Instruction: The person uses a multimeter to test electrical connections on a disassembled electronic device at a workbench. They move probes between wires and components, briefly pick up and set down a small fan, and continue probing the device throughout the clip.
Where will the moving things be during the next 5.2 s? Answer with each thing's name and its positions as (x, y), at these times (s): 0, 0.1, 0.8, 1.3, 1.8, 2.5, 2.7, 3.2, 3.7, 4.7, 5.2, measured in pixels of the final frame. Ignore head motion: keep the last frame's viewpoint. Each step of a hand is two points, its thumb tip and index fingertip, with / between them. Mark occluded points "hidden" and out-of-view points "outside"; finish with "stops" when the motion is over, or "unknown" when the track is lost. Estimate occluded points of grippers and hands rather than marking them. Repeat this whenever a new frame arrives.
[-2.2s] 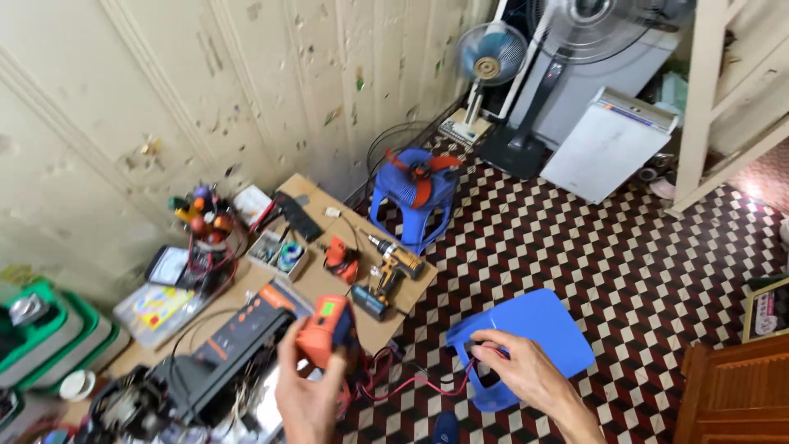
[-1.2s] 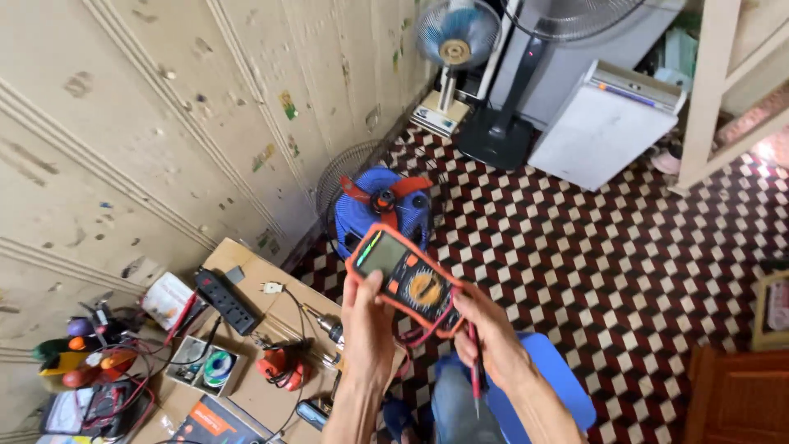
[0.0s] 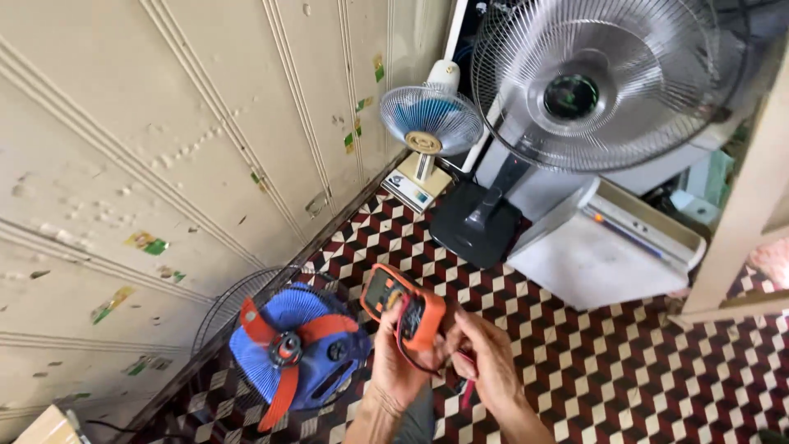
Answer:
orange digital multimeter: (402, 306) (400, 274) (426, 184) (413, 244) (409, 259) (455, 279) (464, 290) (461, 316) (466, 350) (509, 328) (522, 329)
small white desk fan with blue blades: (427, 136) (427, 136) (452, 179) (470, 185) (457, 196) (462, 249) (463, 258) (462, 260) (469, 276) (459, 252) (455, 241)
red test probe: (467, 388) (468, 357) hidden hidden hidden hidden hidden hidden hidden hidden hidden
left hand: (400, 305)/(422, 300) (401, 272)/(421, 270) (444, 184)/(438, 197) (436, 244)/(427, 246) (427, 253)/(426, 261) (471, 265)/(471, 271) (481, 276)/(481, 284) (482, 305)/(480, 310) (486, 337)/(478, 343) (520, 311)/(520, 310) (530, 311)/(530, 311)
right hand: (466, 320)/(456, 341) (457, 298)/(446, 314) (468, 114)/(470, 117) (453, 134)/(463, 139) (440, 154)/(448, 158) (446, 204)/(458, 205) (448, 213)/(459, 215) (450, 219)/(466, 225) (457, 236)/(471, 243) (445, 238)/(453, 240) (442, 228)/(447, 231)

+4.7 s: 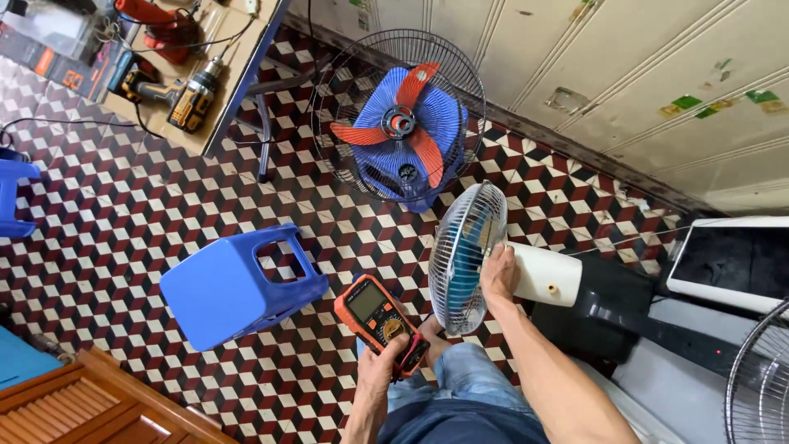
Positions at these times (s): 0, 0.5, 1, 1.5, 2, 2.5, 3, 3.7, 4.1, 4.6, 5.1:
orange digital multimeter: (382, 323) (381, 339) (364, 339) (301, 315) (295, 322) (287, 323) (283, 324) (238, 319) (235, 309) (75, 242) outside
small white desk fan with blue blades: (487, 263) (497, 259) (491, 277) (459, 282) (451, 275) (446, 276) (444, 279) (516, 243) stops
left hand: (401, 338)/(405, 337) (401, 351)/(404, 349) (382, 356)/(386, 355) (313, 338)/(321, 339) (302, 347)/(308, 344) (296, 349)/(300, 346) (291, 349)/(299, 347) (251, 339)/(262, 336) (244, 327)/(260, 323) (57, 253)/(87, 239) outside
right hand: (498, 245)/(497, 255) (510, 240)/(508, 247) (513, 282)/(530, 268) (439, 309)/(464, 291) (424, 303)/(454, 283) (425, 302)/(458, 287) (423, 306)/(456, 292) (400, 324)/(430, 310) (289, 312)/(302, 293) (130, 217)/(117, 235) outside

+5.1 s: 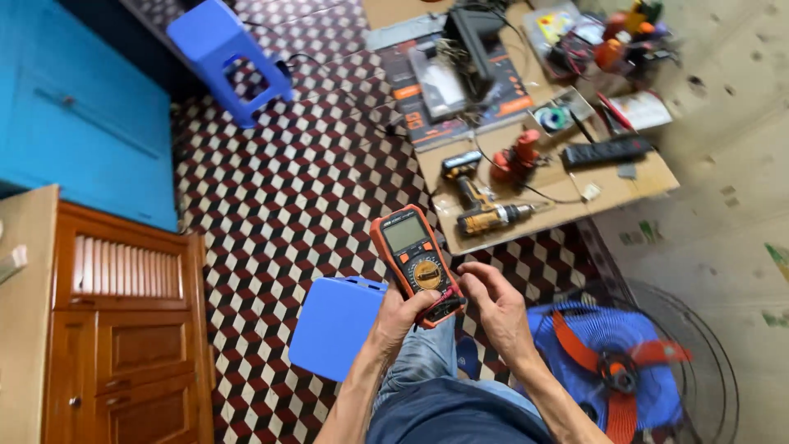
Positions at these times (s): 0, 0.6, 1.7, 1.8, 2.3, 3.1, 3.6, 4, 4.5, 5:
orange digital multimeter: (418, 264) (347, 91) outside outside outside outside outside outside outside outside
left hand: (434, 292)/(438, 272) (348, 104)/(355, 95) (397, 0)/outside outside outside outside outside outside outside outside
right hand: (469, 280)/(456, 270) (343, 86)/(351, 83) outside outside outside outside outside outside outside outside

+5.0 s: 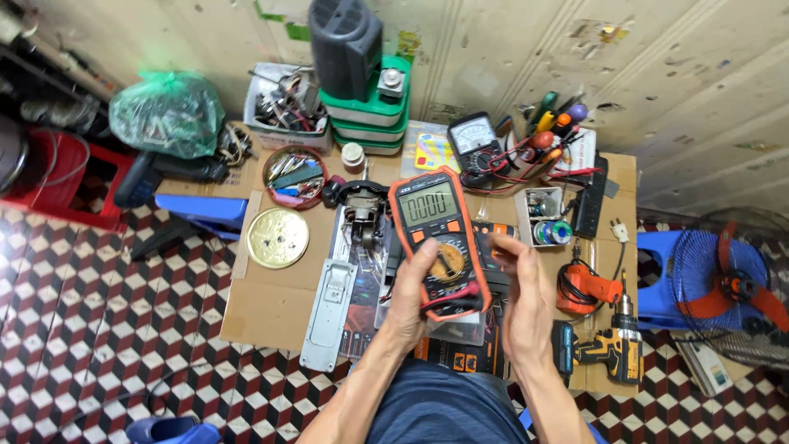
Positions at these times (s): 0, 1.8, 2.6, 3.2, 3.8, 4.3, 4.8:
orange digital multimeter: (440, 244) (306, 273) stops
red test probe: hidden hidden (459, 388) (405, 369) (382, 324) (366, 330) (364, 328)
black test probe: hidden hidden hidden (473, 372) (436, 330) (439, 334) (445, 336)
left hand: (433, 245)/(458, 241) (315, 283)/(315, 278) (468, 386)/(477, 380) (419, 375)/(419, 364) (396, 327)/(391, 328) (383, 329)/(382, 331) (377, 325)/(374, 327)

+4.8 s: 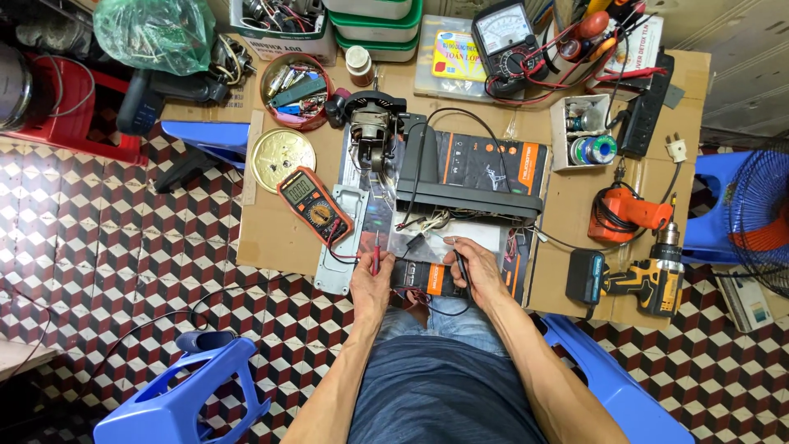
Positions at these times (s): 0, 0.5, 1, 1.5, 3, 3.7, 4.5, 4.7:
black test probe: (462, 266) (475, 265) (454, 243) stops
left hand: (390, 256)/(387, 257) (394, 262)/(392, 263) (395, 265)/(392, 267) (395, 270)/(392, 269) (407, 247)/(400, 240) (409, 245)/(401, 239) (409, 246)/(403, 241) (398, 244)/(397, 245)
right hand: (458, 244)/(446, 240) (466, 243)/(459, 237) (449, 219)/(441, 216) stops

